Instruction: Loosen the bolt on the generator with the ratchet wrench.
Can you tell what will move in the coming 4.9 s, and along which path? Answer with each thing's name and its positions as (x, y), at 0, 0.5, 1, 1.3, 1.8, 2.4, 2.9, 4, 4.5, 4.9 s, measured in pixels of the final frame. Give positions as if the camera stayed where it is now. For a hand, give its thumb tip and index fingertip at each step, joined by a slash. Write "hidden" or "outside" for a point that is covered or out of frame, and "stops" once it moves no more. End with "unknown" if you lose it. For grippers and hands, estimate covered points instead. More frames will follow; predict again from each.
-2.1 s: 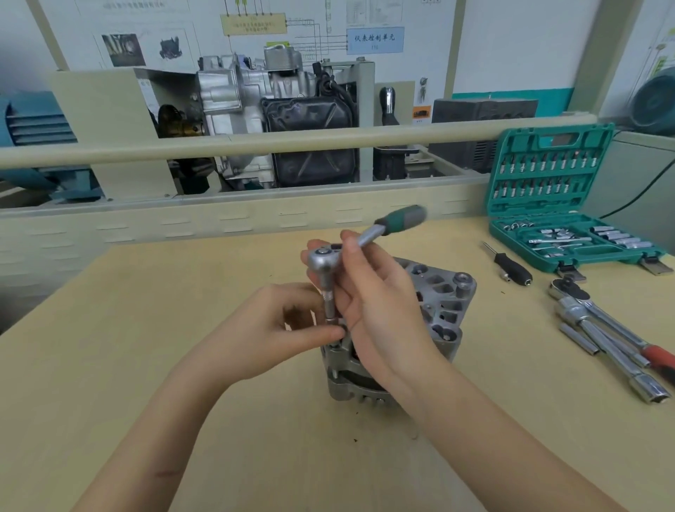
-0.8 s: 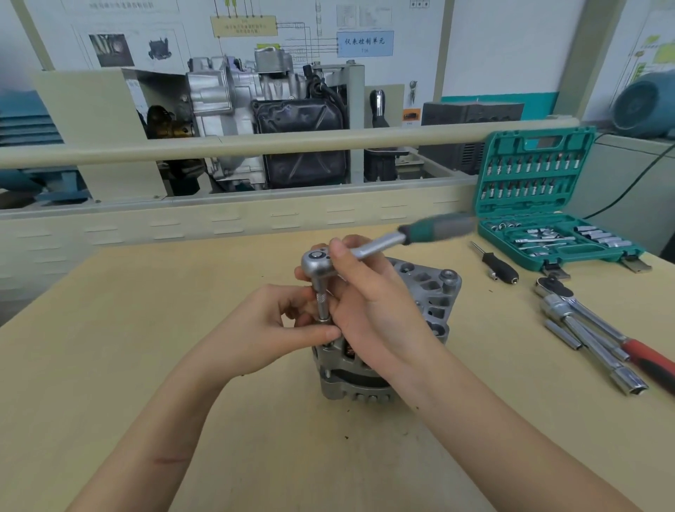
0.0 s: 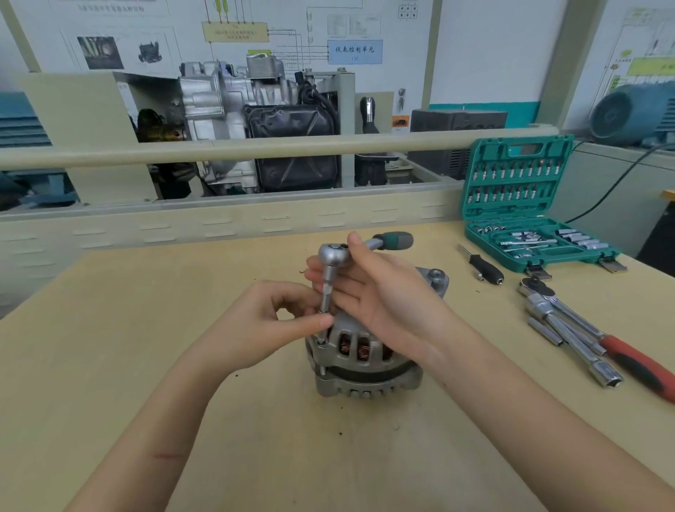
ratchet wrench with green and grey handle: (348, 252) (332, 259) (331, 259) (394, 282) (364, 267) (328, 259) (328, 259) (323, 257) (322, 258) (369, 269)
left hand: (343, 322)/(338, 325) (336, 328)/(326, 331) (335, 327)/(338, 327) (342, 324)/(304, 329) (344, 324)/(307, 325) (344, 326)/(330, 338) (336, 324)/(326, 333) (336, 324)/(341, 324) (340, 324)/(328, 331) (339, 325)/(314, 327)
right hand: (342, 235)/(312, 254) (321, 271)/(297, 252) (314, 274)/(309, 263) (299, 285)/(340, 263) (290, 282)/(324, 258) (298, 280)/(318, 261) (293, 277)/(330, 257) (298, 276)/(319, 276) (297, 267)/(307, 255) (293, 281)/(340, 260)

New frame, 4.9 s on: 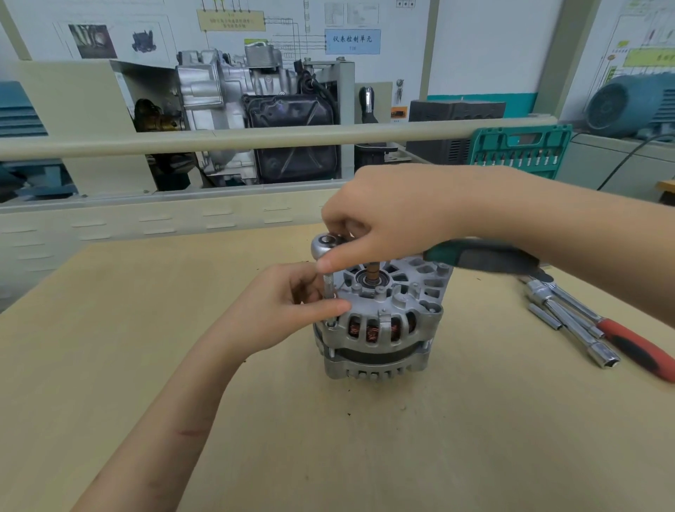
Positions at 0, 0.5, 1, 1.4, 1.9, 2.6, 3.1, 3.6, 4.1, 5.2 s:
ratchet wrench with green and grey handle: (380, 251) (398, 254) (333, 238) (367, 249) (329, 240) (331, 235) (331, 235) (331, 234) (325, 237) (330, 238)
left hand: (350, 306)/(324, 309) (349, 303)/(317, 308) (361, 293)/(304, 318) (352, 287)/(302, 321) (352, 287)/(307, 319) (350, 285)/(303, 317) (353, 294)/(302, 319) (349, 306)/(306, 324) (342, 299)/(308, 320) (343, 298)/(304, 320)
right hand: (307, 262)/(350, 243) (311, 262)/(353, 238) (307, 253)/(334, 240) (292, 259)/(335, 237) (299, 256)/(336, 240) (313, 254)/(321, 249) (311, 256)/(320, 246) (310, 255)/(323, 245) (309, 253)/(329, 254) (302, 257)/(334, 240)

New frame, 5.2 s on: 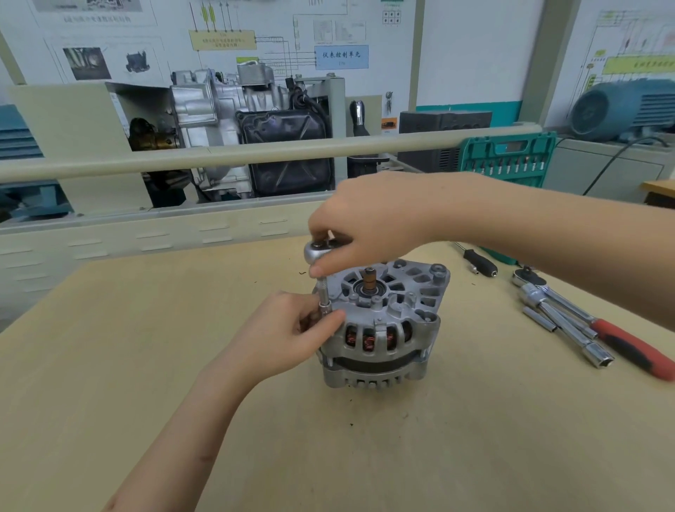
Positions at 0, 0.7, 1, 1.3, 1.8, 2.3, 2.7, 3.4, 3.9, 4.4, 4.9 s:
ratchet wrench with green and grey handle: (327, 250) (327, 250) (330, 248) (328, 249) (327, 248) (327, 252) (326, 251) (336, 252) (330, 252) (333, 252) (360, 260)
left hand: (342, 309)/(304, 332) (351, 314)/(303, 333) (342, 309)/(302, 330) (351, 310)/(304, 330) (346, 309)/(305, 327) (342, 305)/(303, 329) (355, 307)/(303, 329) (345, 300)/(301, 329) (344, 308)/(302, 329) (352, 306)/(307, 328) (345, 298)/(301, 330)
right hand: (300, 271)/(331, 252) (303, 270)/(331, 252) (294, 270)/(344, 248) (306, 270)/(317, 259) (308, 270)/(331, 258) (308, 273)/(314, 261) (306, 274)/(327, 260) (304, 268)/(337, 250) (310, 271)/(320, 260) (313, 271)/(319, 253) (292, 270)/(344, 259)

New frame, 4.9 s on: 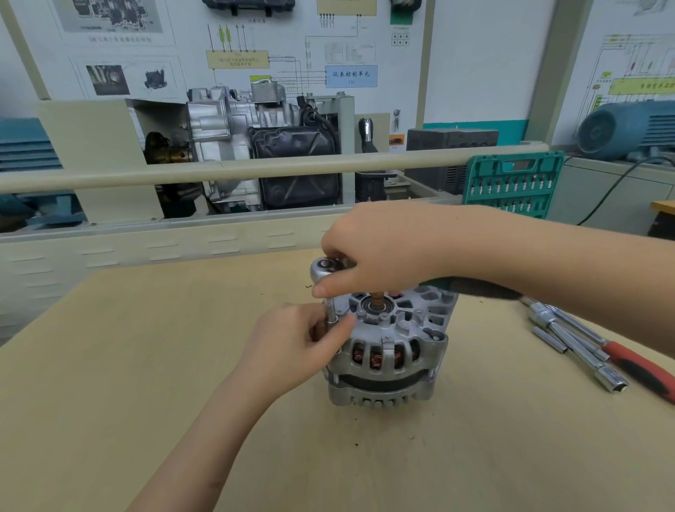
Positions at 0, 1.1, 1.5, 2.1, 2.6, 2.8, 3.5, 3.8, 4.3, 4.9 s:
ratchet wrench with green and grey handle: (369, 277) (375, 281) (406, 278) (406, 280) (406, 280) (340, 267) (338, 264) (345, 270) (341, 265) (396, 270)
left hand: (353, 314)/(309, 346) (349, 315)/(306, 344) (351, 313)/(307, 338) (355, 325)/(312, 347) (350, 319)/(315, 342) (355, 320)/(314, 342) (348, 325)/(347, 336) (356, 322)/(340, 322) (352, 325)/(315, 338) (360, 323)/(323, 337)
right hand: (302, 286)/(352, 276) (296, 292)/(345, 277) (308, 283)/(358, 270) (307, 282)/(365, 267) (306, 282)/(361, 265) (321, 286)/(335, 275) (317, 283)/(327, 273) (302, 292)/(349, 274) (309, 290)/(335, 280) (319, 284)/(361, 274)

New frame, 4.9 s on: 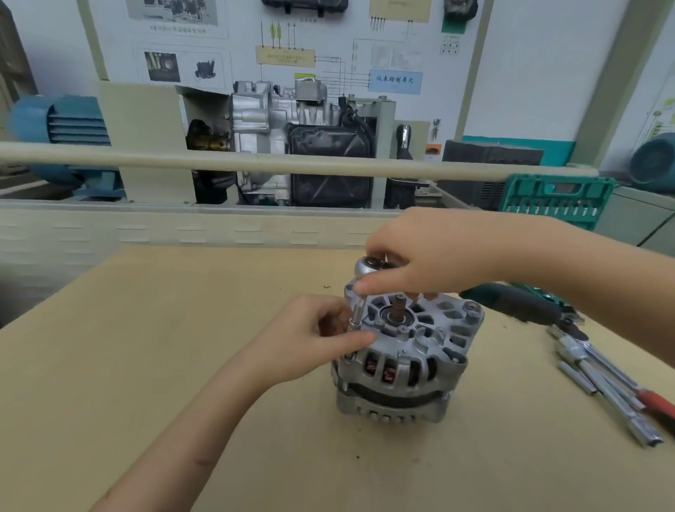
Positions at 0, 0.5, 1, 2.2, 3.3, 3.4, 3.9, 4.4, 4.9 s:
ratchet wrench with green and grey handle: (422, 283) (375, 271) (357, 271) (360, 266) (425, 281) (429, 291) (364, 268) (363, 265) (369, 268)
left hand: (377, 333)/(338, 342) (364, 337)/(360, 352) (369, 335)/(370, 346) (363, 333)/(349, 339) (367, 329)/(342, 340) (371, 332)/(344, 341) (367, 332)/(330, 335) (370, 328)/(336, 336) (378, 332)/(354, 346)
right hand: (340, 288)/(384, 283) (351, 281)/(368, 283) (334, 284)/(350, 279) (337, 283)/(363, 280) (330, 285)/(383, 276) (329, 282)/(384, 272) (324, 282)/(371, 270) (330, 280)/(360, 270) (337, 285)/(370, 276)

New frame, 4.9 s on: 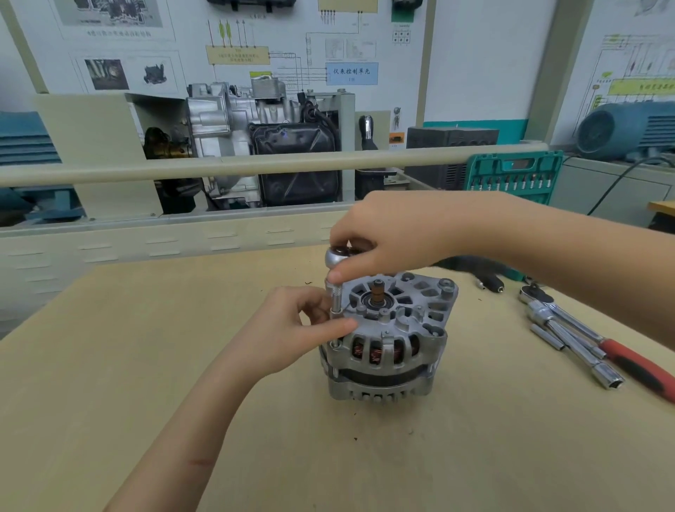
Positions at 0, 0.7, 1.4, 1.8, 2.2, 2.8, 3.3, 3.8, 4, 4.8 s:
ratchet wrench with green and grey handle: (346, 257) (337, 257) (333, 258) (381, 266) (344, 254) (407, 267) (344, 255) (342, 254) (342, 255) (398, 263)
left hand: (361, 317)/(340, 333) (355, 315)/(336, 338) (352, 319)/(342, 332) (355, 317)/(339, 328) (353, 315)/(330, 327) (353, 315)/(318, 327) (353, 318)/(344, 332) (347, 322)/(354, 317) (347, 321)/(335, 329) (353, 322)/(328, 328)
right hand: (317, 276)/(348, 265) (310, 276)/(313, 268) (304, 274)/(300, 256) (304, 270)/(330, 254) (321, 270)/(348, 260) (311, 277)/(355, 264) (331, 270)/(341, 269) (324, 269)/(339, 268) (319, 273)/(346, 263) (313, 276)/(354, 263)

